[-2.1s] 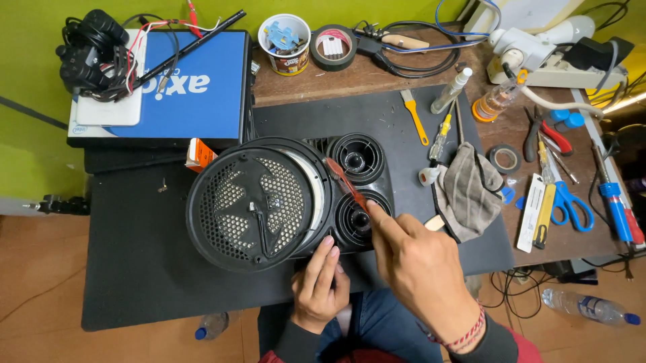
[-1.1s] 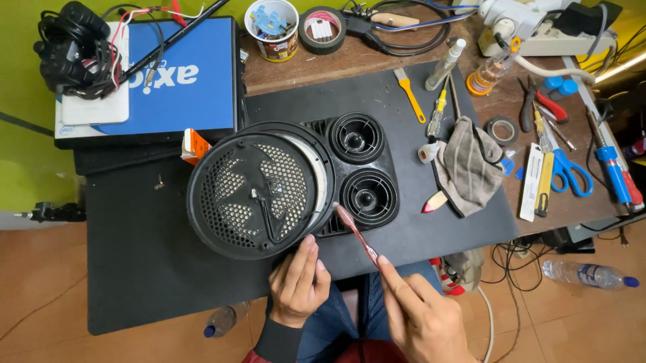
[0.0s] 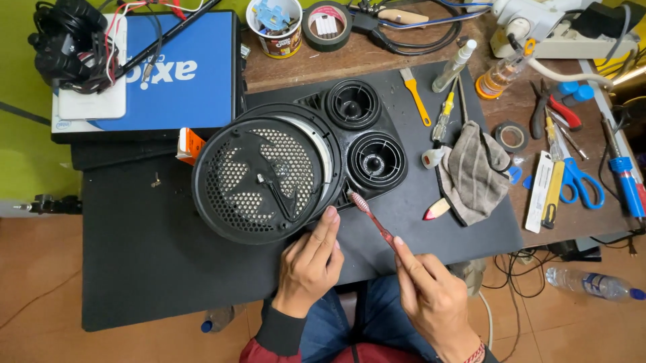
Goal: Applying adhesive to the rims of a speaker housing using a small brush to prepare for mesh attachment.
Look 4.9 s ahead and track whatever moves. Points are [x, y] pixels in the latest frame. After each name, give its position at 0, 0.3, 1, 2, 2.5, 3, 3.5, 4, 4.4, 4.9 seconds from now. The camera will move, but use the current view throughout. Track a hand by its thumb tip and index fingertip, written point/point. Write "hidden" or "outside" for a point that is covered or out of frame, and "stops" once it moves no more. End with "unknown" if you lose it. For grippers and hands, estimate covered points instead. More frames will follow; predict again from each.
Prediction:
red toothbrush: [383, 230] [375, 220] [373, 214] [367, 213] [366, 213] [365, 224] [363, 214] [369, 222] [361, 207] [363, 220]
left hand: [330, 238]/[336, 217] [331, 233]/[338, 213] [330, 229]/[338, 211] [333, 225]/[341, 206] [328, 224]/[341, 207] [317, 234]/[327, 221] [318, 228]/[330, 216] stops
right hand: [401, 257]/[398, 238] [394, 250]/[390, 229] [392, 245]/[386, 223] [383, 249]/[381, 224] [381, 248]/[380, 226] [382, 257]/[380, 237] [376, 249]/[375, 225] [385, 255]/[383, 234] [374, 240]/[372, 220] [378, 251]/[376, 232]

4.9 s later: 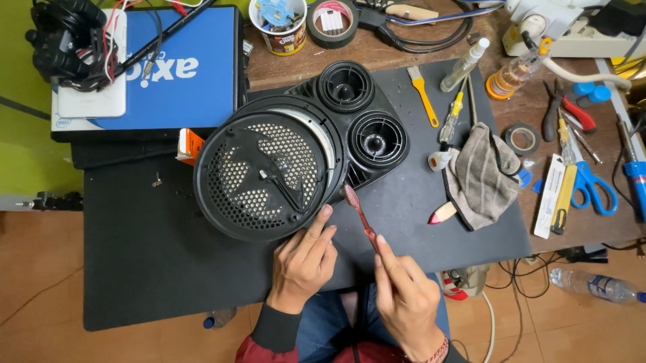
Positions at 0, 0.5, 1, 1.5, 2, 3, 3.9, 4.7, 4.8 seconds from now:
red toothbrush: [366, 226] [375, 199] [383, 204] [391, 207] [378, 200] [386, 221] [375, 198] [365, 205] [370, 221]
left hand: [322, 233]/[333, 229] [323, 234]/[334, 229] [338, 225]/[349, 212] [334, 222]/[347, 219] stops
right hand: [382, 257]/[380, 239] [388, 227]/[387, 208] [398, 231]/[397, 212] [406, 235]/[403, 216] [394, 229]/[391, 211] [404, 254]/[400, 232] [388, 227]/[386, 207] [378, 240]/[376, 219] [380, 252]/[380, 232]

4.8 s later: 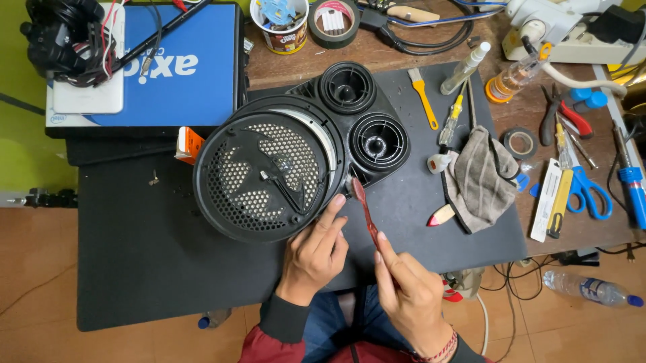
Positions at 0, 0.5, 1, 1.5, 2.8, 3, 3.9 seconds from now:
red toothbrush: [370, 223] [360, 210] [358, 211] [370, 199] [419, 169] [443, 154] [417, 194]
right hand: [380, 254]/[380, 235] [371, 246]/[369, 225] [366, 246]/[366, 224] [383, 227]/[384, 211] [443, 172]/[430, 159] [466, 155]/[454, 146] [422, 222]/[420, 191]

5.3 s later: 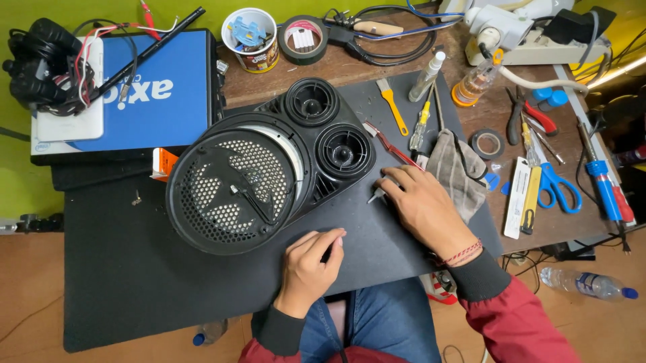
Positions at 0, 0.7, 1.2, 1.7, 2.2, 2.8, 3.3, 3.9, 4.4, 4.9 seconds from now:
small white glue bottle: [383, 190] [291, 194] outside outside outside hidden hidden hidden hidden hidden
small orange glue box: [164, 164] [164, 164] [162, 173] [162, 176] [149, 172] [175, 112] [357, 7] [353, 46] stops
left hand: [336, 237]/[343, 233] [191, 263]/[193, 259] [167, 201]/[132, 179] [158, 189]/[143, 176] [145, 188]/[135, 168] [167, 138]/[159, 102] [323, 176]/[327, 153] [382, 233]/[386, 216] [383, 231]/[384, 214] [374, 236]/[371, 229]
right hand: [390, 194]/[382, 183] [361, 168]/[361, 148] [106, 164]/[109, 149] [71, 170]/[80, 153] [87, 176]/[89, 159] [152, 145]/[135, 87] [354, 20]/[356, 7] [357, 50]/[351, 38] [367, 60]/[370, 28] [405, 167]/[409, 162]

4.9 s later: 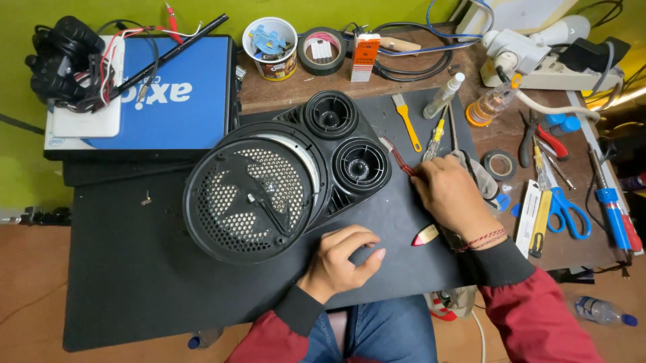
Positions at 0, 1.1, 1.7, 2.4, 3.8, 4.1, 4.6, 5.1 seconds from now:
red toothbrush: [406, 167] [356, 198] [366, 221] [345, 244] [320, 246] [304, 264] [286, 278] [294, 270]
left hand: [383, 250]/[379, 242] [282, 247]/[231, 214] [289, 252]/[241, 216] [287, 246]/[236, 210] [285, 244]/[220, 208] stops
right hand: [414, 181]/[417, 176] [372, 209]/[386, 223] [378, 237]/[383, 241] [354, 255]/[352, 249] [317, 252]/[308, 268] [303, 269]/[294, 285] [285, 286]/[279, 306] [293, 276]/[283, 295]

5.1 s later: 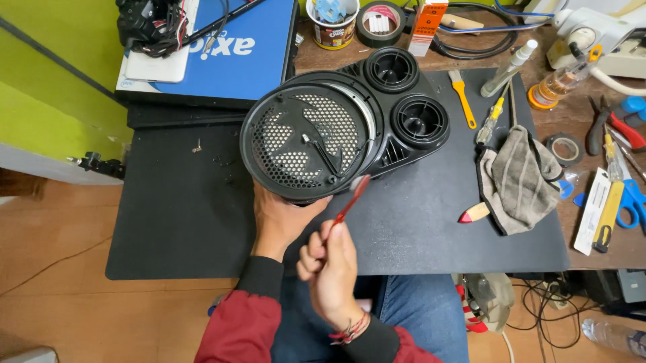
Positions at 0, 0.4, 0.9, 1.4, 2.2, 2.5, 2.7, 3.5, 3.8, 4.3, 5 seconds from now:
black speaker housing with round mesh grille: [338, 125] [339, 126] [339, 126] [340, 125] [340, 125] [339, 126] [339, 126] [339, 127] [342, 127] [359, 141] [400, 162]
red toothbrush: [342, 214] [363, 199] [341, 214] [361, 202] [401, 189] [385, 199] [432, 170] [441, 179] [473, 136] [476, 144] [502, 127]
left hand: [329, 196]/[269, 153] [330, 197]/[271, 151] [327, 195]/[283, 161] [326, 196]/[275, 154] [326, 197]/[275, 151] [326, 197]/[276, 151] [326, 199]/[275, 151] [327, 198]/[280, 152] [332, 201]/[271, 152] [345, 240]/[271, 180] [290, 168]/[312, 139]
right hand: [338, 224]/[325, 244] [361, 208]/[348, 228] [342, 225]/[327, 241] [361, 213]/[346, 229] [399, 202]/[385, 219] [387, 212]/[374, 231] [430, 185]/[416, 201] [445, 189]/[432, 208] [462, 150]/[445, 168] [456, 156]/[447, 144] [501, 134]/[480, 153]

